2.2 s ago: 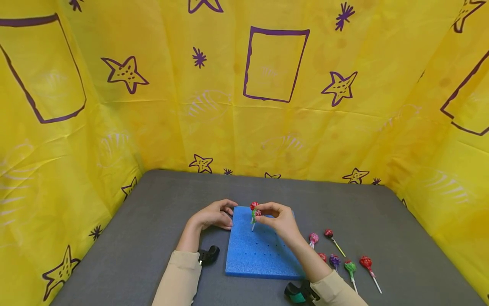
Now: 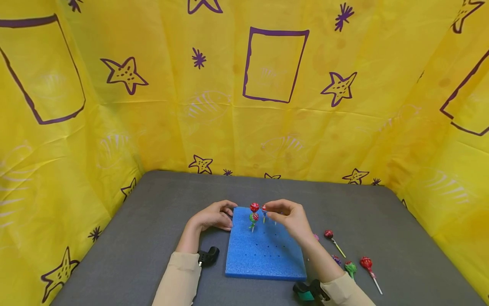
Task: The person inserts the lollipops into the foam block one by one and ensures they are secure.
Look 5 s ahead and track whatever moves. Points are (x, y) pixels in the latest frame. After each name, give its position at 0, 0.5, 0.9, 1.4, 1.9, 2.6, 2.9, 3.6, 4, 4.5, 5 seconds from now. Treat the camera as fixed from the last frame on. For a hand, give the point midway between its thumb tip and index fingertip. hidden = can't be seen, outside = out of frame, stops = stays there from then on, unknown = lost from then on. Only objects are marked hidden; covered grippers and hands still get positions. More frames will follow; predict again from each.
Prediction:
dark red lollipop with yellow stick: (329, 235) (329, 235) (329, 235) (329, 235) (329, 235) (329, 235) (329, 235) (329, 234) (329, 230) (328, 219) (326, 209)
right hand: (264, 212) (286, 207) (300, 210) (317, 215) (327, 222) (327, 231) (326, 235) (325, 236) (325, 231) (323, 219) (323, 208)

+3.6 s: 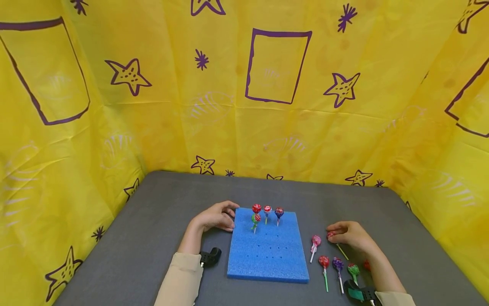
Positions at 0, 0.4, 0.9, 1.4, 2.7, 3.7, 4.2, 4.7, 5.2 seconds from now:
dark red lollipop with yellow stick: (332, 235) (332, 231) (331, 220) (329, 211) (293, 210) (275, 217) (272, 220) (270, 223) (269, 224)
right hand: (328, 237) (327, 233) (326, 220) (325, 209) (289, 210) (270, 218) (267, 221) (265, 225) (264, 225)

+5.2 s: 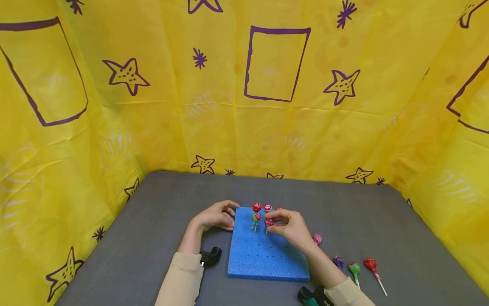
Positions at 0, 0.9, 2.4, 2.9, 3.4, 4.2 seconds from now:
pink lollipop with white stick: (317, 240) (317, 240) (317, 240) (317, 241) (317, 240) (315, 227)
right hand: (264, 225) (271, 219) (314, 225) (314, 237) (312, 241) (310, 226)

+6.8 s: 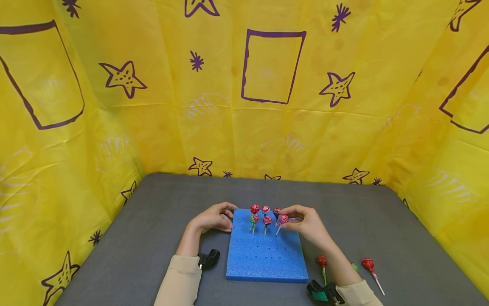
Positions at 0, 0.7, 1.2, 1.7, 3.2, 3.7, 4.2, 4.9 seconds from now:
right hand: (278, 221) (278, 223) (275, 224) (275, 225) (320, 212) (350, 229) (363, 250) (365, 262)

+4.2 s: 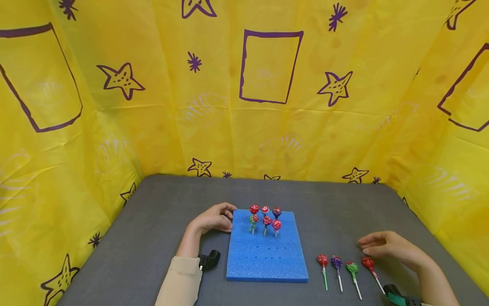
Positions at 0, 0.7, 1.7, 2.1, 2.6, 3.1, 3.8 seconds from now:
red lollipop with white stick: (368, 263) (367, 262) (363, 254) (359, 235) (343, 213) (321, 207) (295, 208)
right hand: (362, 249) (364, 261) (361, 251) (356, 232) (342, 212) (320, 208) (294, 209)

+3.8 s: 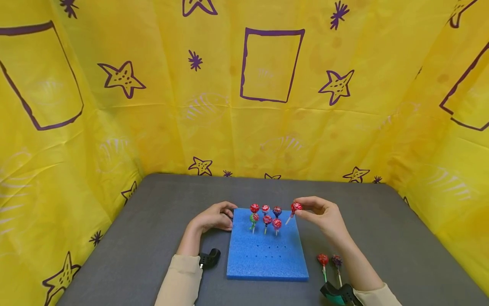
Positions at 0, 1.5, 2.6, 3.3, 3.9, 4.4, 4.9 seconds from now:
red lollipop with white stick: (296, 207) (263, 230) (261, 237) stops
right hand: (295, 208) (258, 232) (257, 239) (268, 231) (311, 228) (338, 237) (350, 257)

